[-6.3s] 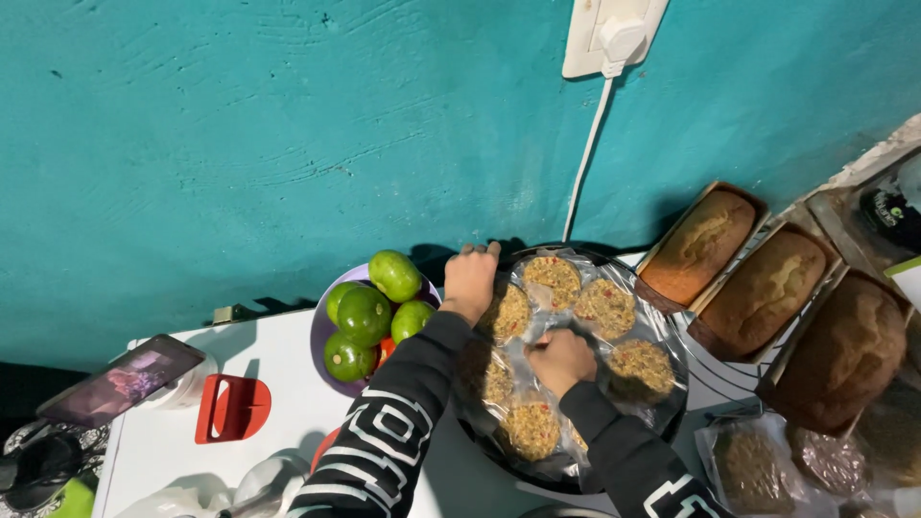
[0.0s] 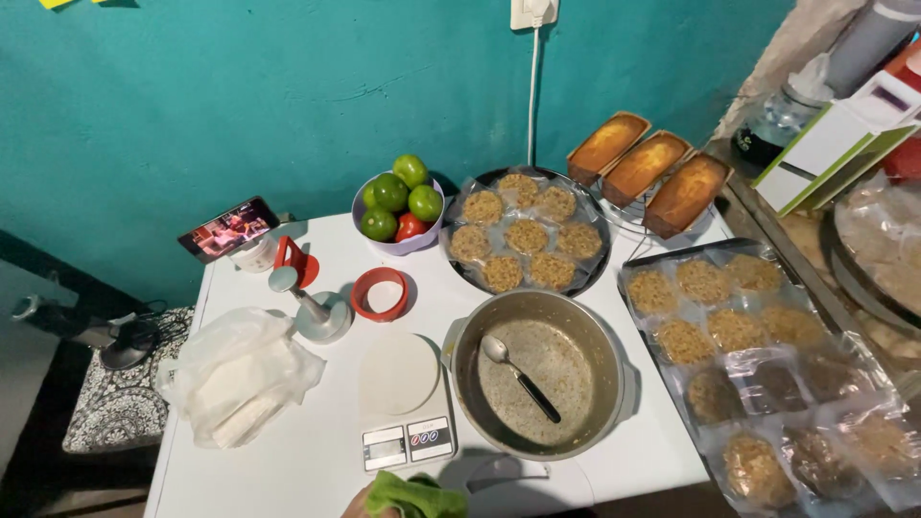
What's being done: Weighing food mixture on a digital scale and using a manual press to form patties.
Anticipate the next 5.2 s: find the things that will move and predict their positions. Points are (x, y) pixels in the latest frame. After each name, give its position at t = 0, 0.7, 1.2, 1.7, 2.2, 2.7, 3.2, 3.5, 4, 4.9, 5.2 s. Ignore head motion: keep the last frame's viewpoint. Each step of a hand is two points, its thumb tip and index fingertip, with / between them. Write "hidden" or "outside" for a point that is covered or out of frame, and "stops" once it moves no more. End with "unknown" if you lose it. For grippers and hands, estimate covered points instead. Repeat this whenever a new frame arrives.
red plastic press lid with handle: (296, 265) (296, 265) (296, 265) (296, 265) (296, 265) (263, 289) (207, 380) (496, 334) (519, 336) (507, 322) (507, 322)
red plastic ring mold: (381, 294) (381, 294) (381, 294) (381, 294) (385, 298) (496, 312) (525, 342) stops
green cloth: hidden (413, 493) (387, 508) (332, 480) (314, 435) (314, 435) (314, 435) (314, 435) (314, 435) (390, 439) (367, 460)

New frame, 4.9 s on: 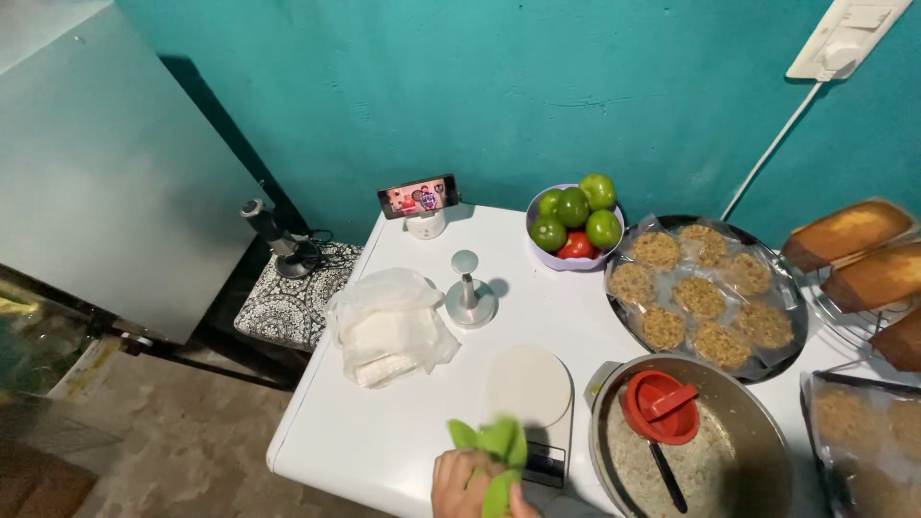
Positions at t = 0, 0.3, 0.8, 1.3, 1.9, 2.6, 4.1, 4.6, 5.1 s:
green cloth: (494, 455) (469, 465) (514, 455) (497, 414) (526, 415) (563, 371) (526, 353) (516, 434) (508, 443)
metal patty press: (469, 296) (469, 296) (469, 296) (469, 296) (469, 289) (484, 335) (423, 374) (421, 350) (425, 349)
left hand: (510, 476)/(500, 460) (469, 477)/(422, 442) (512, 493)/(518, 473) (445, 412)/(475, 399) (481, 293)/(466, 280) (508, 330)/(503, 347) (397, 318)/(391, 350) (380, 309)/(379, 345) (378, 307)/(379, 343)
right hand: (536, 467)/(495, 454) (514, 484)/(492, 462) (544, 437)/(515, 431) (517, 441)/(513, 418) (594, 397)/(561, 394) (572, 368)/(565, 354) (489, 390)/(470, 354) (530, 428)/(517, 407) (523, 423)/(528, 394)

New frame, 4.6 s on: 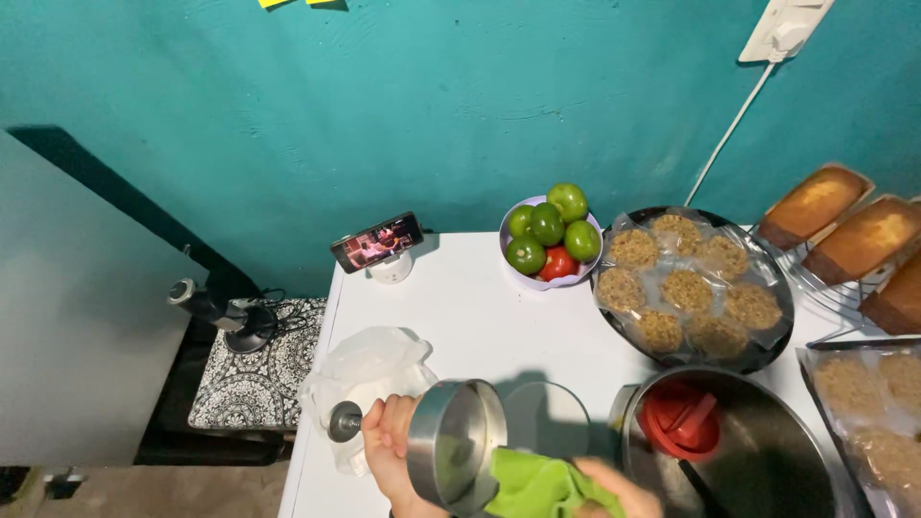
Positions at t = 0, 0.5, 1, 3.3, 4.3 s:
green cloth: (544, 486) (535, 494) (532, 507) (527, 439) (468, 462)
metal patty press: (436, 442) (445, 445) (452, 447) (469, 237) (469, 237)
left hand: (377, 401)/(383, 442) (375, 400)/(384, 441) (375, 395)/(383, 436) (535, 455)/(535, 431) (327, 412)/(296, 386)
right hand: (569, 495)/(549, 471) (555, 481)/(552, 447) (530, 508)/(502, 477) (560, 440)/(547, 432) (484, 460)/(495, 418)

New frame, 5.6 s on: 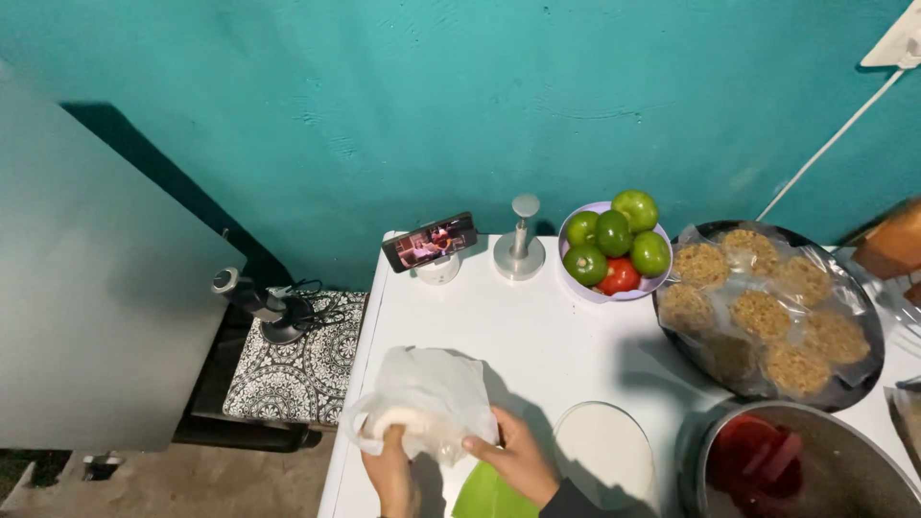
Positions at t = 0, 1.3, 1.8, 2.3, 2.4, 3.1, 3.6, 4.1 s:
white plastic bag: (424, 404) outside outside outside outside outside outside outside
left hand: (402, 424)/(381, 407) outside outside outside outside outside outside outside

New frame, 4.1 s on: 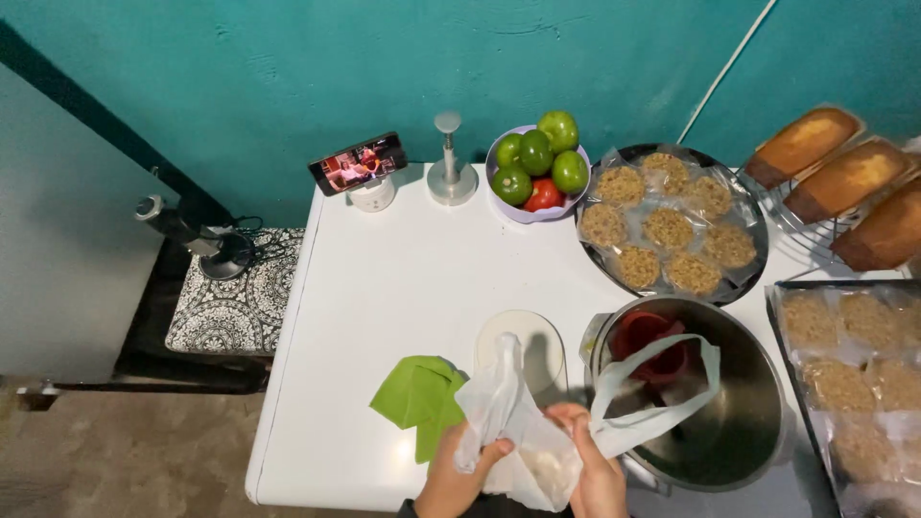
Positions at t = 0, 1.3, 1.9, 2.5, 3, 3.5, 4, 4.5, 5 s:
white plastic bag: (525, 436) (545, 464) (575, 475) (537, 460) (530, 452) (533, 478) (523, 464) (521, 467) (541, 464)
left hand: (509, 443)/(503, 425) (532, 469)/(531, 444) (553, 501)/(536, 407) (545, 480)/(522, 459) (532, 473)/(514, 461) (522, 477)/(528, 450) (444, 437)/(447, 433) (486, 515)/(494, 503) (542, 490)/(516, 497)

